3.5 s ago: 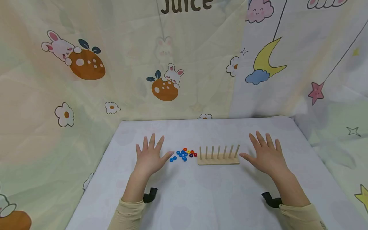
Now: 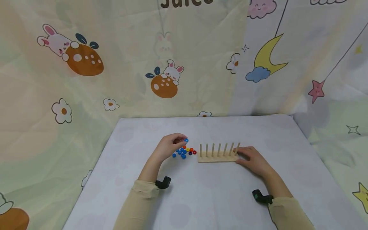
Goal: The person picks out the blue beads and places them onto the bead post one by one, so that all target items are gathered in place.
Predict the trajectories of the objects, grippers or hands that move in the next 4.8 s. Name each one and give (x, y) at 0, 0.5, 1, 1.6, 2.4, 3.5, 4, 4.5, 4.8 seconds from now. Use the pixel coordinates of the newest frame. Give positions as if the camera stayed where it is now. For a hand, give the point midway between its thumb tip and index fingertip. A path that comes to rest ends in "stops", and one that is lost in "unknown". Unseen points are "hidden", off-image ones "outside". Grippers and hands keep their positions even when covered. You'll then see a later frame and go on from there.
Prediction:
blue bead: (186, 140) (198, 142) (201, 143) (201, 147) (201, 153) (201, 156) stops
left hand: (188, 142) (200, 144) (203, 145) (203, 149) (203, 154) (202, 157) (201, 157) (196, 155) (185, 152)

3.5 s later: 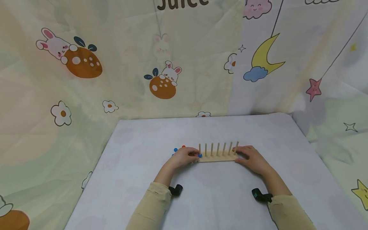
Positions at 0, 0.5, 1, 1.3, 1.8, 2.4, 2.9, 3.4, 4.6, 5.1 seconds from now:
blue bead: (173, 156) (173, 156) (173, 156) (173, 156) (173, 156) (173, 155) (173, 154) (172, 149) (185, 140) (194, 140)
left hand: (201, 157) (200, 157) (195, 155) (184, 152) (174, 153) (175, 157) (174, 155) (173, 151) (188, 141) (196, 141)

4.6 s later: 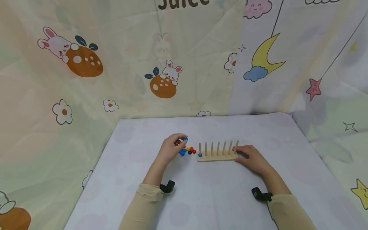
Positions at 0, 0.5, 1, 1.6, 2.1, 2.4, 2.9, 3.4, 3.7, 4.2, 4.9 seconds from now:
blue bead: (186, 139) (194, 139) (200, 141) (200, 145) (200, 149) (200, 151) stops
left hand: (188, 140) (197, 141) (202, 143) (202, 147) (202, 150) (202, 152) (201, 154) (197, 152) (186, 146) (176, 147) (178, 149)

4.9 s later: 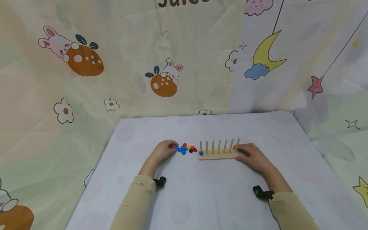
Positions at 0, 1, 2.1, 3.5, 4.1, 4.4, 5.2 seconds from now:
blue bead: (177, 147) (176, 145) (190, 138) (201, 142) (201, 148) (201, 149) (201, 151)
left hand: (178, 148) (178, 146) (193, 140) (203, 144) (203, 149) (203, 150) (201, 152)

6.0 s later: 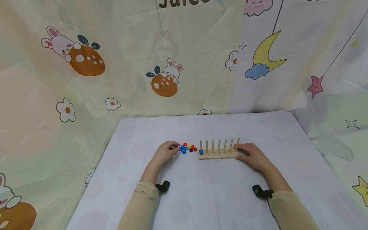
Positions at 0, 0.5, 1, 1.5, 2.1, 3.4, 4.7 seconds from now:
blue bead: (180, 149) (180, 149) (179, 148) (179, 147) (179, 146) (195, 137) (201, 142)
left hand: (181, 148) (180, 149) (181, 149) (181, 149) (180, 147) (197, 139) (203, 143)

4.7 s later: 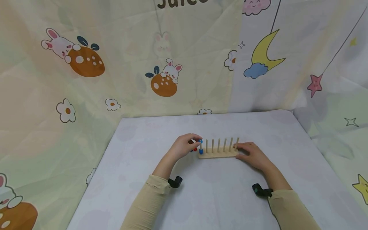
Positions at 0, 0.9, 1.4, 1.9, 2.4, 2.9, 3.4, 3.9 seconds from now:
left hand: (203, 142) (203, 147) (202, 149) (201, 149) (190, 148) (182, 149) stops

